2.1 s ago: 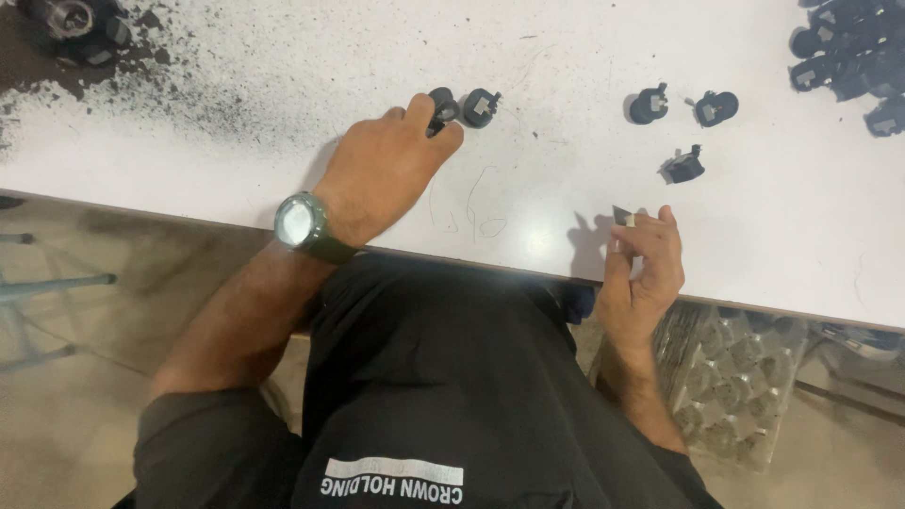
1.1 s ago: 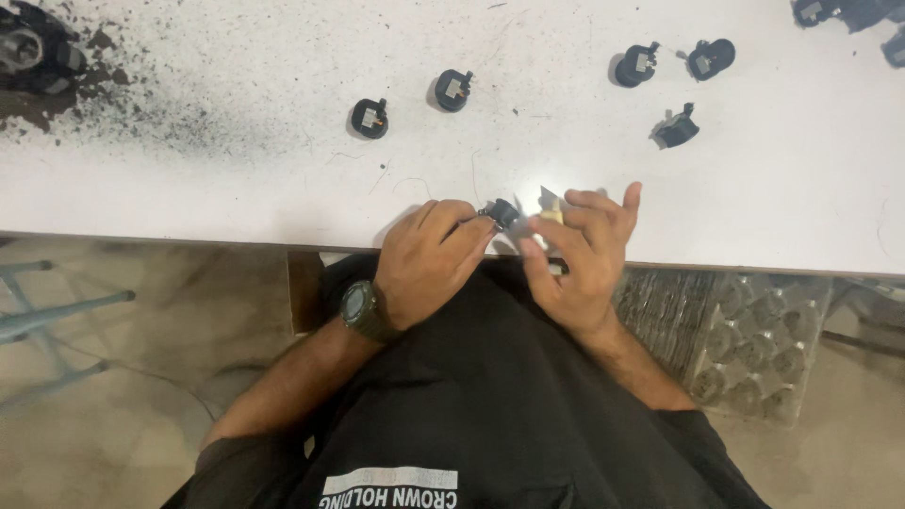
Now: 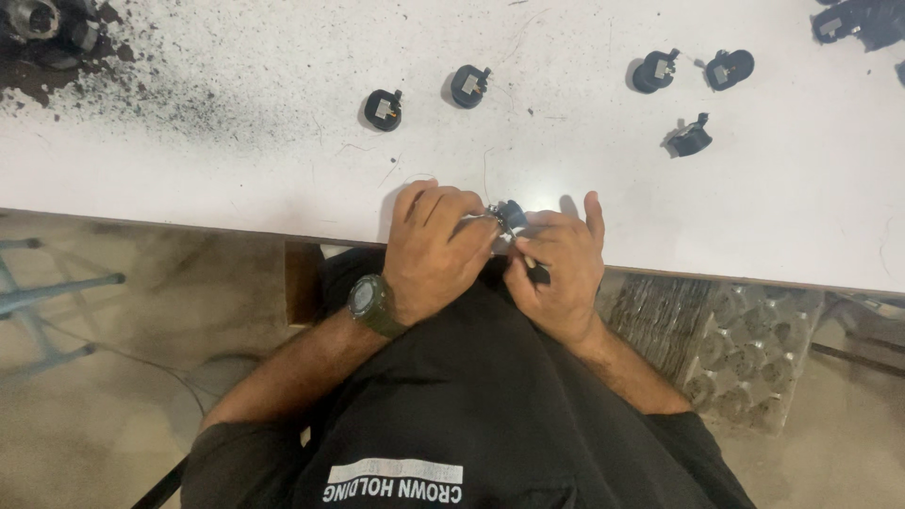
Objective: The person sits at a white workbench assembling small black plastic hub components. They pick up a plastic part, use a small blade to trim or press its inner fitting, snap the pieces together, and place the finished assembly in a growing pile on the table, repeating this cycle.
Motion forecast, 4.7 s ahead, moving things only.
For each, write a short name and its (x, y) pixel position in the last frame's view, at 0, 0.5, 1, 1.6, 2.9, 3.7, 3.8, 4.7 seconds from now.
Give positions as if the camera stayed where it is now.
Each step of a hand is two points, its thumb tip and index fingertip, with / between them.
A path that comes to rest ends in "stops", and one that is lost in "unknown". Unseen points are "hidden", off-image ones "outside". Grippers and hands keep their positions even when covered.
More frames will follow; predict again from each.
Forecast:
small blade with taped handle: (523, 252) (512, 240) (540, 227) (544, 202) (544, 209) (534, 268) (533, 268) (587, 195)
small black plastic bobbin: (470, 86) (470, 86) (470, 86) (470, 86) (470, 86) (470, 86) (470, 86) (519, 183)
left hand: (492, 229)/(488, 224) (488, 235)/(490, 224) (474, 227)/(471, 215) (502, 215)/(502, 213) (491, 226)/(490, 218) (504, 241)/(496, 234) (503, 242)/(495, 235) (527, 203)/(507, 177)
right hand: (517, 250)/(522, 244) (518, 247)/(523, 248) (541, 241)/(540, 241) (512, 241)/(530, 219) (515, 247)/(532, 224) (521, 260)/(533, 253) (521, 260)/(531, 254) (572, 236)/(579, 209)

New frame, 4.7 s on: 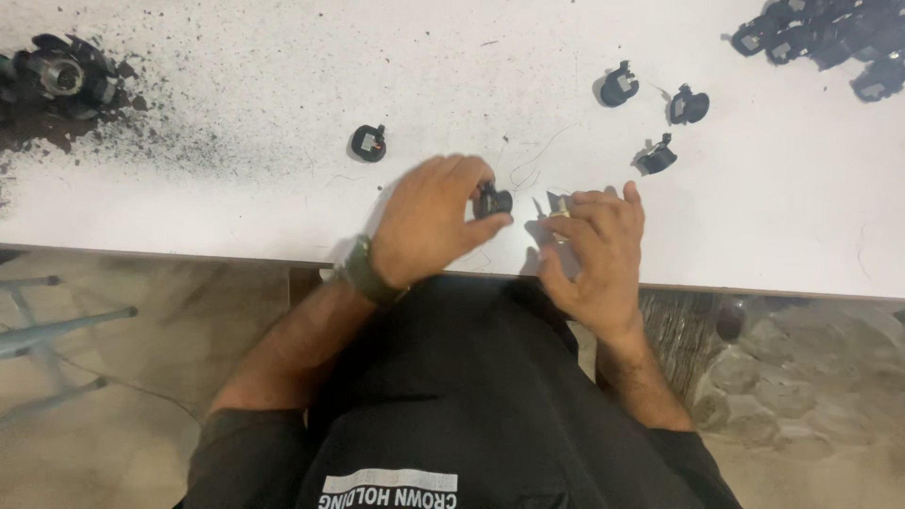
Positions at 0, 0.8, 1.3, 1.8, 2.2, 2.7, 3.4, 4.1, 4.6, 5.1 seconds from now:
small blade with taped handle: (557, 211) (515, 209) (504, 268) (503, 269) (503, 265) (495, 258) (517, 210) (519, 214) (504, 270) (511, 257)
small black plastic bobbin: (492, 202) (487, 232) (482, 233) (483, 231) (484, 231) (482, 231) (494, 233) (495, 240) (494, 238) (505, 227)
left hand: (501, 221)/(482, 197) (474, 249)/(471, 236) (467, 251)/(465, 240) (476, 254)/(475, 244) (468, 248)/(464, 243) (466, 252)/(465, 240) (473, 240)/(470, 228) (472, 244)/(467, 232) (477, 250)/(465, 242) (481, 247)/(473, 236)
right hand: (547, 251)/(551, 224) (487, 256)/(504, 224) (497, 266)/(505, 256) (499, 265)/(500, 257) (500, 263)/(502, 260) (496, 259)/(492, 257) (495, 254)/(503, 224) (497, 260)/(504, 227) (502, 268)/(507, 258) (520, 252)/(517, 239)

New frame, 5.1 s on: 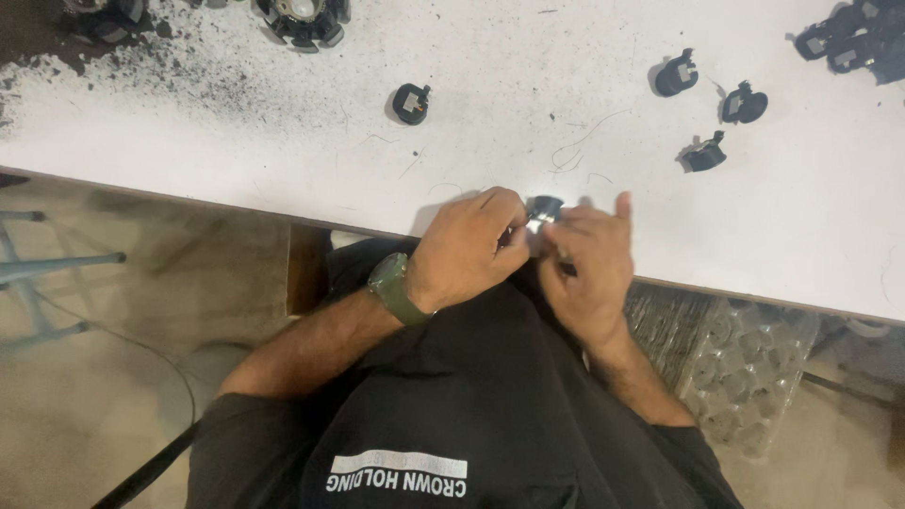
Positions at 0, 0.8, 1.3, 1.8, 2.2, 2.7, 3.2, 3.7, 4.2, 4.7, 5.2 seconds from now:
small blade with taped handle: (546, 243) (565, 199) (548, 185) (554, 191) (541, 241) (539, 243) (537, 247) (530, 249) (532, 241) (554, 191) (553, 203)
small black plastic bobbin: (544, 212) (734, 152) stops
small black plastic bobbin: (410, 103) (516, 206) (522, 210) (523, 212) (525, 213) (526, 209) (528, 213) (527, 211) (525, 208) (530, 207) (529, 220)
left hand: (520, 229)/(513, 217) (522, 230)/(509, 192) (499, 222)/(521, 194) (490, 237)/(501, 218) (506, 230)/(505, 214) (503, 230)/(505, 217) (515, 230)/(517, 222) (504, 226)/(505, 214) (495, 225)/(497, 210) (507, 216)/(508, 200) (513, 231)/(516, 216)
right hand: (554, 239)/(557, 226) (548, 252)/(550, 213) (517, 241)/(534, 202) (520, 234)/(541, 206) (535, 249)/(554, 234) (533, 244)/(542, 238) (532, 245)/(541, 239) (526, 251)/(537, 249) (529, 242)/(532, 237) (524, 229)/(545, 198) (521, 241)/(537, 216)

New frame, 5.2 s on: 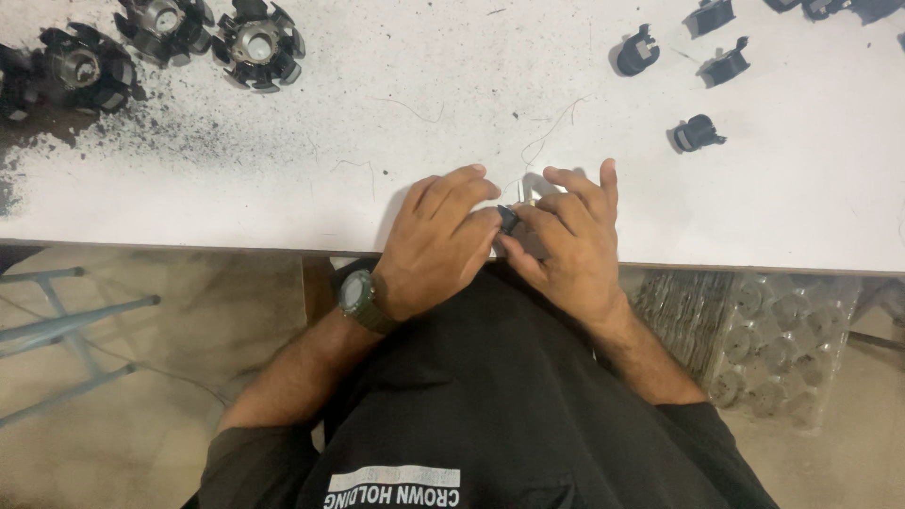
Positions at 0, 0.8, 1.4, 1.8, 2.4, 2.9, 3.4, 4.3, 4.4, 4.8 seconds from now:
small blade with taped handle: (532, 198) (524, 248) (524, 248) (711, 114) (547, 44) (465, 226) (578, 43) (502, 197) (501, 199) (497, 203)
small black plastic bobbin: (696, 134) (696, 134) (696, 134) (696, 134) (696, 134) (696, 134) (747, 28) hidden hidden hidden
small black plastic bobbin: (506, 219) (509, 217) (508, 216) (682, 134) (671, 123) (671, 123) hidden hidden hidden hidden
small black plastic bobbin: (636, 54) (636, 54) (636, 54) (636, 54) (636, 54) (636, 54) outside hidden hidden hidden
small black plastic bobbin: (723, 66) (723, 66) (723, 66) (723, 66) (723, 66) (723, 66) (713, 7) hidden hidden hidden
black spoked hub with metal center: (259, 48) (259, 48) (259, 48) (259, 48) (259, 48) (231, 17) (386, 145) (465, 204) (464, 200) (453, 202)
left hand: (493, 232)/(493, 217) (490, 226)/(479, 219) (490, 229)/(480, 222) (468, 205)/(463, 199) (287, 166)/(276, 164) (291, 10)/outside (430, 179)/(378, 78) (453, 200)/(462, 171) (452, 201)/(461, 173) (426, 220)/(426, 199)
right hand: (506, 240)/(517, 213) (520, 243)/(527, 238) (521, 246)/(523, 241) (710, 116)/(725, 100) (530, 44)/(535, 30) (446, 230)/(450, 220) (559, 33)/(549, 20) (496, 194)/(511, 178) (490, 198)/(507, 180) (486, 199)/(501, 180)

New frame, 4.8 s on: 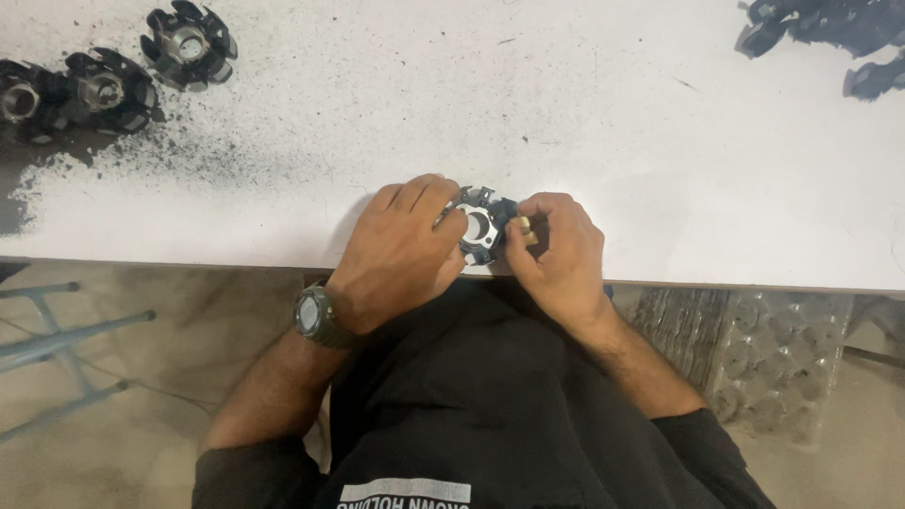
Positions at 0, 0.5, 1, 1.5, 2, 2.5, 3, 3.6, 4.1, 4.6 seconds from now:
small blade with taped handle: (523, 228) (521, 243) (515, 243) (514, 243) (520, 243) (516, 244) (515, 246) (528, 235) (531, 228) (529, 245)
black spoked hub with metal center: (477, 226) (481, 224) (478, 229) (477, 229) (483, 229) (481, 229) (479, 231) (482, 235) (484, 233) (493, 238)
left hand: (454, 245)/(456, 225) (487, 226)/(481, 207) (480, 231)/(475, 217) (475, 231)/(472, 222) (485, 228)/(476, 224) (480, 229)/(476, 219) (476, 224)/(468, 216) (479, 228)/(472, 213) (480, 211)/(481, 203) (482, 219)/(481, 204)
right hand: (512, 224)/(528, 206) (514, 244)/(525, 222) (506, 244)/(514, 228) (506, 243)/(512, 225) (510, 240)/(518, 224) (506, 241)/(507, 227) (508, 245)/(505, 230) (518, 230)/(525, 216) (520, 227)/(526, 210) (520, 244)/(523, 230)

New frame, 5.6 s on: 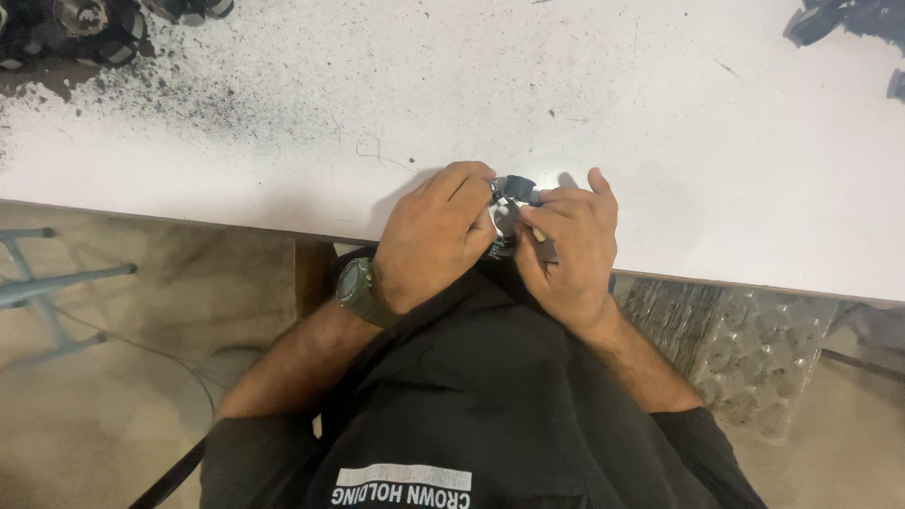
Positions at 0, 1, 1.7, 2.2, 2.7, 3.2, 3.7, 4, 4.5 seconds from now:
small blade with taped handle: (533, 229) (663, 178) (742, 169) (739, 208) (603, 245) (553, 236) (552, 233) (542, 254) (534, 252)
black spoked hub with metal center: (503, 216) (641, 180) (712, 170) (721, 172) stops
black spoked hub with metal center: (188, 6) (188, 6) (420, 38) (506, 104) stops
black spoked hub with metal center: (88, 18) (88, 18) (386, 131) (435, 173) (500, 234) (497, 236) (501, 242) (495, 233) (496, 229)
black spoked hub with metal center: hidden hidden outside (352, 4) stops
right hand: (522, 222)/(526, 209) (662, 188)/(670, 176) (736, 187)/(747, 177) (733, 221)/(769, 213) (601, 256)/(627, 245) (537, 229)/(551, 216) (540, 238)/(554, 221) (530, 251)/(541, 237) (527, 250)/(533, 237)

